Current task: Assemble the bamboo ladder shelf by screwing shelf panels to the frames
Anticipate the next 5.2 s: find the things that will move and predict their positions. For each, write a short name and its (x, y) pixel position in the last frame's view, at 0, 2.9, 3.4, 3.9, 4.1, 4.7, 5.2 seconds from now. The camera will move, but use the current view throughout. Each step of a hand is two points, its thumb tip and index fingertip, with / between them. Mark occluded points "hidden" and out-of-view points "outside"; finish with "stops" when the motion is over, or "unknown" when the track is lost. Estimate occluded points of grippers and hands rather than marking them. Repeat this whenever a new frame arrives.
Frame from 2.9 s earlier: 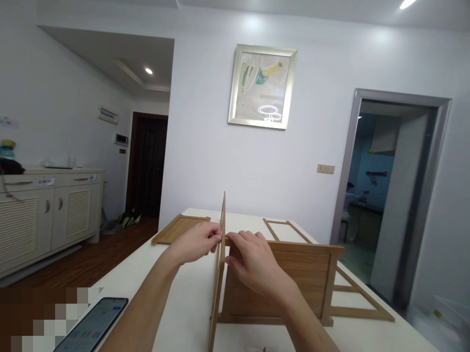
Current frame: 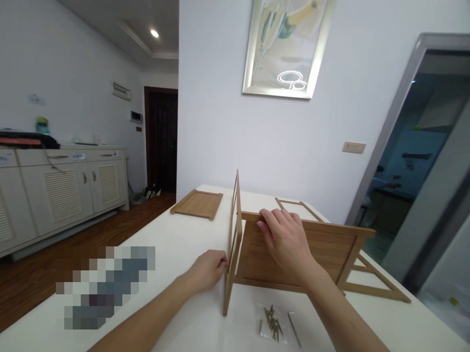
bamboo shelf panel: (297, 256) (290, 253) (288, 252) (289, 249) (288, 249) (296, 248) (292, 247)
brass screw: (226, 264) (224, 276) hidden hidden hidden (227, 273) (227, 271)
left hand: (223, 266)/(224, 272) (222, 278)/(221, 284) (223, 273)/(224, 274) (226, 271)/(232, 263) (227, 270)/(234, 265) (224, 271)/(225, 274) (224, 271)/(225, 273)
right hand: (260, 220)/(260, 219) (263, 287)/(259, 291) (262, 288)/(259, 290) (263, 283)/(260, 284) (263, 283)/(260, 283) (258, 274)/(260, 281) (257, 273)/(258, 280)

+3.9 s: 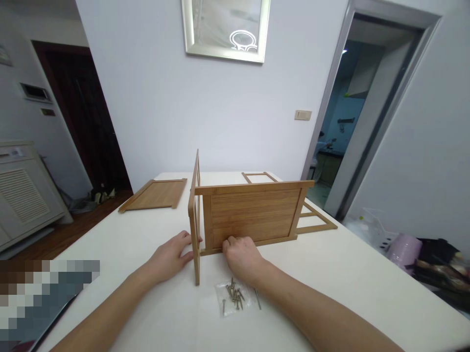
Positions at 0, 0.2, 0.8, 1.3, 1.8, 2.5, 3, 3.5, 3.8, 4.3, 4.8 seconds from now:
left hand: (193, 251)/(200, 242) (194, 251)/(202, 243) (191, 252)/(194, 255) (192, 252)/(194, 253) (188, 247)/(192, 251) (189, 253)/(193, 253) stops

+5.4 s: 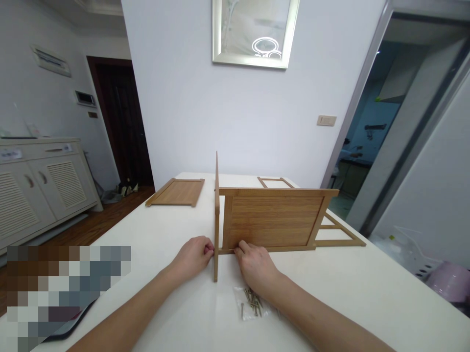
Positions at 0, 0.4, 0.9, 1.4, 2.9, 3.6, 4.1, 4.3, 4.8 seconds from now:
metal hex key: hidden hidden hidden hidden (274, 291) (247, 265) (240, 260) (227, 252) (208, 241)
left hand: (209, 251)/(212, 254) (208, 251)/(213, 254) (208, 251)/(212, 254) (208, 251)/(212, 254) (208, 238)/(209, 244) (241, 288)/(248, 273) (225, 265)/(237, 262) (194, 235)/(204, 227) (201, 244)/(206, 248)
right hand: (242, 256)/(239, 257) (242, 256)/(239, 258) (242, 256)/(239, 258) (243, 257)/(240, 259) (280, 276)/(273, 278) (246, 267)/(246, 259) (233, 262)/(236, 261) (240, 248)/(237, 253) (242, 248)/(239, 250)

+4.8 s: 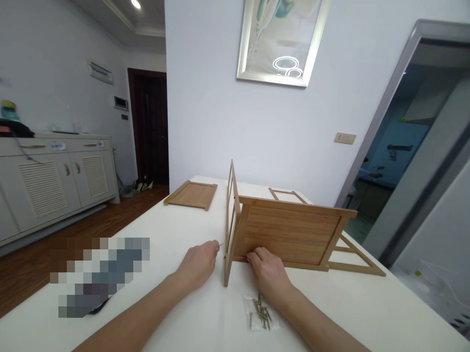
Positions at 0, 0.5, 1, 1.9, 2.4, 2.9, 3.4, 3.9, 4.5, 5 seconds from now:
metal hex key: (220, 245) (217, 255) (221, 256) stops
left hand: (213, 248)/(217, 253) (211, 252)/(214, 259) (214, 254)/(218, 260) (215, 254)/(215, 260) (208, 254)/(216, 257) (208, 257)/(211, 260) (210, 255)/(214, 256) stops
right hand: (253, 258)/(249, 260) (254, 259)/(250, 262) (254, 259)/(251, 262) (254, 259)/(250, 262) (252, 259)/(250, 262) (253, 259)/(250, 262) (251, 258)/(249, 262) (242, 268)/(230, 266) (241, 268)/(229, 264) (241, 260)/(234, 262)

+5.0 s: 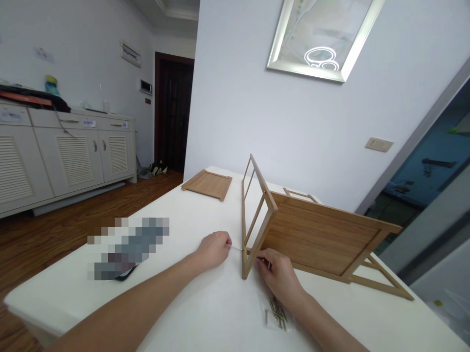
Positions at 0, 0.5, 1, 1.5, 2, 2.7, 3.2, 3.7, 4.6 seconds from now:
right hand: (259, 257)/(250, 257) (256, 261)/(252, 268) (257, 264)/(252, 260) (252, 269)/(251, 266) (251, 270)/(245, 264) (250, 270)/(246, 266) stops

